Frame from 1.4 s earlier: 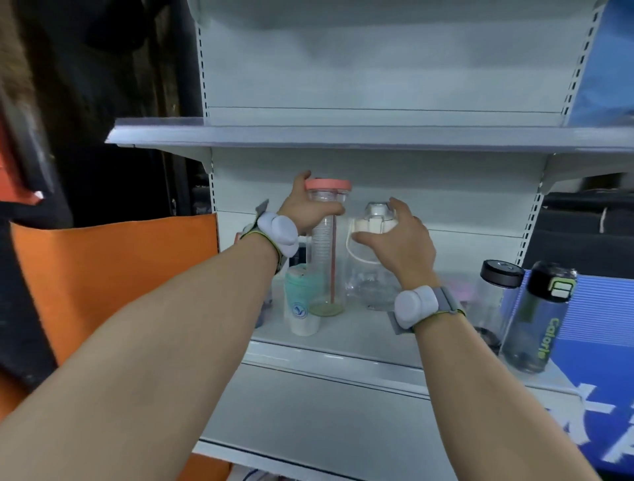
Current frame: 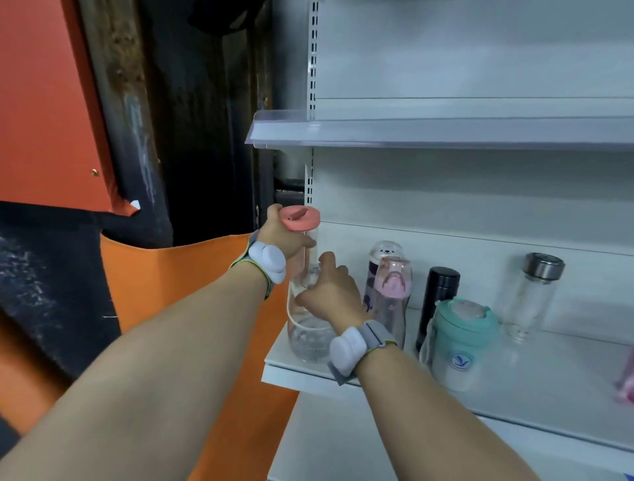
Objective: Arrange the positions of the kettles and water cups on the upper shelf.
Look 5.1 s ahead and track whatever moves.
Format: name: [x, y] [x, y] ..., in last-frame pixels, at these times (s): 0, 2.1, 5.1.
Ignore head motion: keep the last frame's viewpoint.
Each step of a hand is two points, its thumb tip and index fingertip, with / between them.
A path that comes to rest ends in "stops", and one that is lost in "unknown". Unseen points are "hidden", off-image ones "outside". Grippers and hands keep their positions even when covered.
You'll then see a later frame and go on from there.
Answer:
clear jug with cream handle: [310, 322] [322, 283] [323, 275]
tall clear bottle with coral lid: [299, 253] [357, 276] [363, 259]
left hand: [313, 240]/[282, 208] [329, 261]/[323, 249] [527, 315]/[515, 296]
right hand: [297, 293]/[318, 270] [355, 225]/[356, 215] [530, 310]/[533, 302]

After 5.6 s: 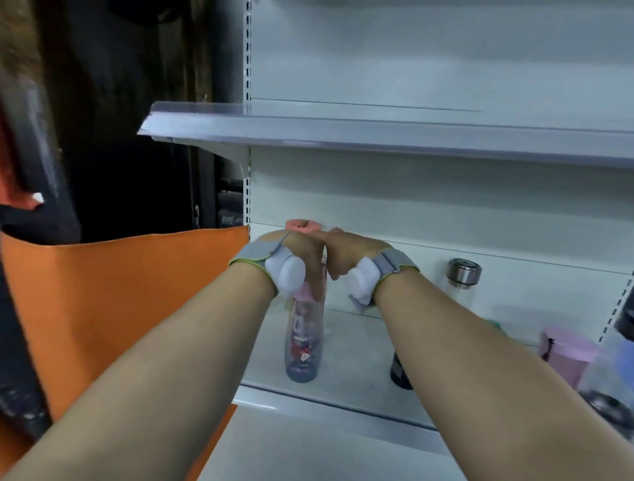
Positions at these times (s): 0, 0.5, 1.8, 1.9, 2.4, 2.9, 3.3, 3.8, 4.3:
pink-capped cartoon bottle: [303, 334] [291, 318] [331, 287] [334, 285] [330, 278] [328, 275] stops
navy ICE bottle with white cap: [311, 301] [319, 292] [363, 288] [366, 287] [363, 283] [360, 281] stops
right hand: [336, 266]/[306, 232] [313, 279]/[317, 243] [328, 321]/[357, 299] [335, 320]/[362, 304] [333, 314]/[360, 299] [337, 316]/[358, 302] [339, 319]/[357, 302] [336, 311]/[357, 302] [337, 310]/[362, 300]

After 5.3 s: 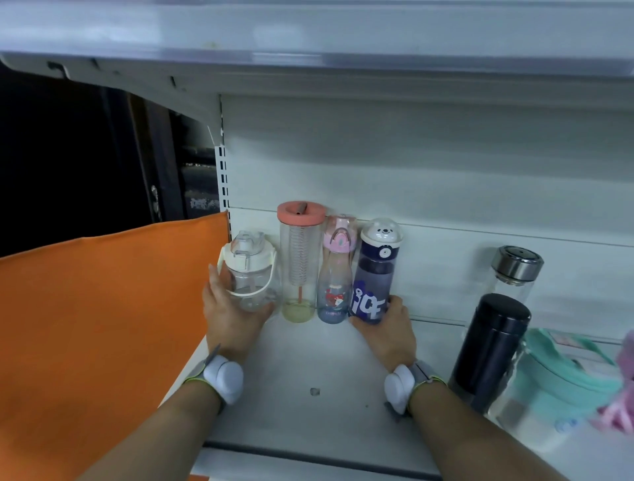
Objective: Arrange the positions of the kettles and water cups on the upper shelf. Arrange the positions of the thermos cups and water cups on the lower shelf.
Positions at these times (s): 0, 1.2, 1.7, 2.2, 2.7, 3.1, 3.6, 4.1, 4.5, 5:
clear jug with cream handle: [250, 273] [260, 281] stops
navy ICE bottle with white cap: [375, 272] [398, 268] stops
black thermos: [489, 352] [489, 352] [481, 355] [418, 340] [319, 326] [299, 325] [303, 327] stops
mint and white tumbler: [555, 389] [555, 389] [554, 396] [536, 382] [393, 356] [351, 348] [358, 343] [363, 327] stops
glass bottle with silver lid: [512, 275] [512, 275] [512, 275] [512, 275] [512, 275] [512, 275] [512, 275] [512, 275] [512, 275] [517, 290]
left hand: [275, 300]/[211, 264] [502, 317]/[508, 282] [509, 363]/[483, 286] [442, 348]/[424, 306] [336, 333]/[317, 286] [320, 324]/[298, 282] [326, 320]/[303, 280] [339, 258]/[311, 224] [523, 265]/[520, 239] [567, 291]/[544, 239]
right hand: [349, 318]/[381, 301] [522, 272]/[526, 267] [546, 402]/[509, 324] [518, 376]/[511, 316] [360, 351]/[371, 308] [322, 339]/[340, 292] [333, 341]/[341, 287] [343, 307]/[361, 256] [517, 267]/[519, 241] outside

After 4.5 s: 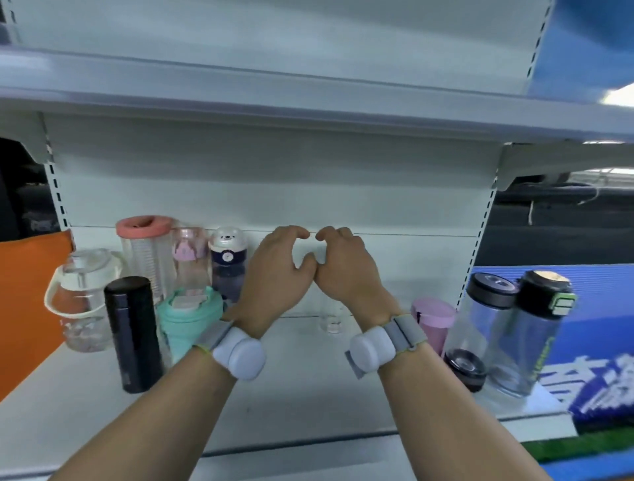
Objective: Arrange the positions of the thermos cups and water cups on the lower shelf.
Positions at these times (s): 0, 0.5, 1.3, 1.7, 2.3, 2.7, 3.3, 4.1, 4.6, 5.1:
glass bottle with silver lid: [332, 312] [341, 305] [349, 298] [323, 304] [322, 314] [329, 311] [320, 293] [321, 263] stops
clear bottle with black lid and base: [478, 330] [478, 330] [477, 357] [409, 347] [363, 321] [370, 306] [358, 278] [416, 286] stops
grey Calorie bottle with black cap: [530, 332] [530, 332] [530, 332] [530, 332] [530, 332] [530, 332] [530, 332] [530, 332] [550, 350] [419, 329]
pink cup with strap: [433, 323] [433, 323] [433, 323] [433, 323] [433, 323] [433, 323] [433, 323] [433, 323] [441, 346] [352, 352]
left hand: [307, 253]/[307, 233] [367, 273]/[353, 233] [348, 266]/[344, 252] [333, 270]/[329, 251] [336, 277]/[336, 251] [329, 299]/[337, 258] [319, 282]/[322, 240] [378, 246]/[379, 232] [448, 336]/[447, 305] [357, 333]/[369, 307]
right hand: [312, 256]/[318, 236] [451, 282]/[461, 267] [448, 304]/[458, 303] [385, 305]/[393, 297] [352, 287]/[359, 278] [359, 285]/[355, 261] [348, 278]/[348, 241] [395, 242]/[404, 219] [499, 304]/[509, 289] [405, 288]/[395, 270]

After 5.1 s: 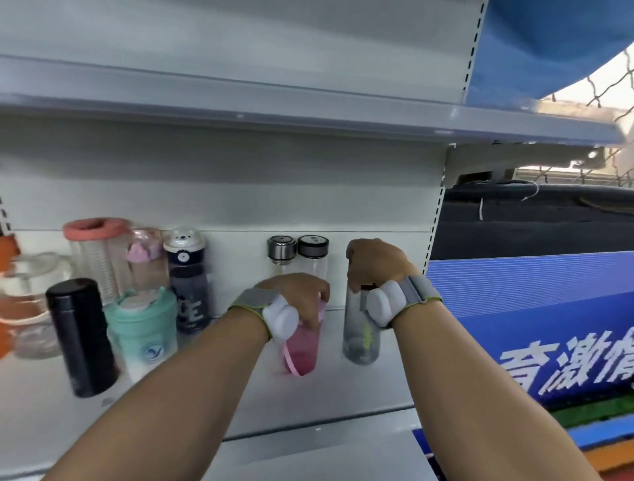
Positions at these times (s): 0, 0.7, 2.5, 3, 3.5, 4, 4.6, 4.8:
black thermos: [82, 337] [82, 337] [82, 337] [82, 337] [82, 337] [82, 337] [73, 340] [68, 338]
mint and white tumbler: [144, 333] [144, 333] [144, 333] [144, 333] [144, 333] [144, 333] [129, 342] [125, 340]
glass bottle with silver lid: [281, 258] [281, 258] hidden [256, 284] [257, 289] [261, 271] stops
clear bottle with black lid and base: [313, 260] [313, 260] [299, 279] [283, 279] [284, 282] [288, 278] stops
grey Calorie bottle with black cap: [363, 317] [209, 276] [227, 261] stops
pink cup with strap: [302, 342] [209, 345] stops
left hand: [314, 325]/[327, 301] [219, 311]/[218, 298] unknown
right hand: [359, 281]/[352, 264] [218, 265]/[213, 232] [308, 253]/[311, 239] [284, 263]/[288, 233] [277, 257]/[291, 226] [153, 276]/[150, 257] [126, 346]/[118, 292] [122, 340]/[129, 286]

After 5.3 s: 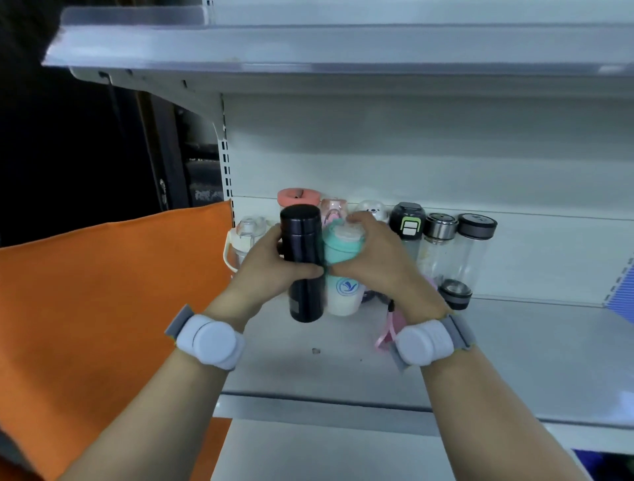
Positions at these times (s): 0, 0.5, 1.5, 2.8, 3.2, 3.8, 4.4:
black thermos: [303, 263] [476, 198] [520, 285] [487, 268] stops
mint and white tumbler: [344, 268] [517, 209] [543, 286] [532, 280] [531, 280] [541, 275] [534, 275]
left hand: [320, 271]/[306, 234] [503, 203]/[475, 165] [532, 300]/[513, 269] [493, 302]/[487, 301] [496, 299]/[491, 304] [533, 295]/[519, 279] [529, 296]/[513, 280]
right hand: [328, 270]/[345, 218] [491, 202]/[542, 144] [526, 304]/[545, 267] [516, 307]/[535, 282] [518, 307]/[537, 283] [528, 299]/[543, 277] [522, 300]/[536, 279]

